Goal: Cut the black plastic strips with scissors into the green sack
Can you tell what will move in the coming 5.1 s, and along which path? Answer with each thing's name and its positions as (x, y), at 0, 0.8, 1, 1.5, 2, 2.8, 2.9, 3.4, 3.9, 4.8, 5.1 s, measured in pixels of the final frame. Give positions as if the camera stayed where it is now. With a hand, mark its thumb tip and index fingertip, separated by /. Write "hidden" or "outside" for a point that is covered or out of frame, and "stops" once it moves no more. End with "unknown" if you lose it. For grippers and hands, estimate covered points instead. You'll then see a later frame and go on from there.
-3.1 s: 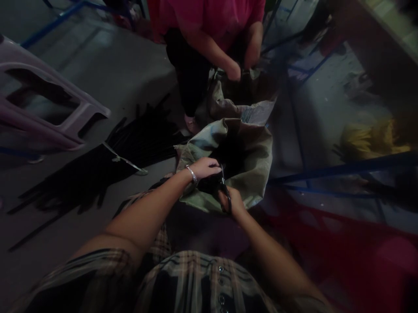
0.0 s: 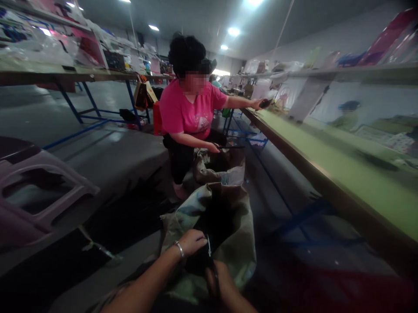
black-handled scissors: (211, 260) (215, 261) (215, 260) (214, 257) (214, 252) (215, 249) (214, 250) (214, 255) (214, 261) stops
black plastic strip: (204, 239) (203, 236) (203, 234) (203, 229) (201, 229) (202, 224) (202, 224) (205, 232) (206, 235) (202, 237) (203, 233)
left hand: (205, 240)/(205, 245) (202, 240)/(204, 239) (204, 238)/(205, 238) (204, 231)/(203, 233) (201, 233)/(202, 231) (204, 226)/(204, 227) (203, 227)/(204, 227) (207, 237)/(207, 237) (207, 238)/(206, 241) (203, 245)/(204, 243) (204, 238)/(204, 237)
right hand: (206, 268)/(205, 276) (210, 263)/(212, 264) (211, 263)/(215, 265) (214, 262)/(215, 259) (214, 256)/(214, 257) (211, 258)/(212, 263) (210, 260)/(211, 262) (209, 265)/(214, 269) (209, 269)/(213, 279) (209, 271)/(214, 282) (209, 271)/(211, 275)

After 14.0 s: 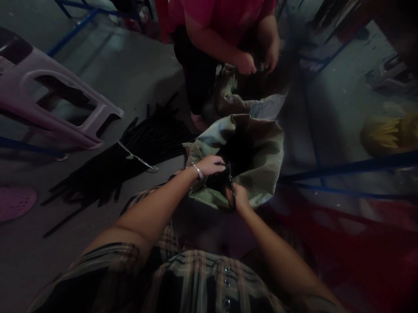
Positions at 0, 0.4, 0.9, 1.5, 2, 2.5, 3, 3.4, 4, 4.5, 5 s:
right hand: (227, 189)/(230, 195) (227, 187)/(227, 190) (225, 189)/(226, 190) (228, 187)/(230, 193) (228, 185)/(229, 191) (224, 189)/(225, 189) (227, 186)/(229, 192) (228, 187)/(230, 193) (224, 189)/(224, 187) (226, 187)/(227, 192) (227, 186)/(229, 192)

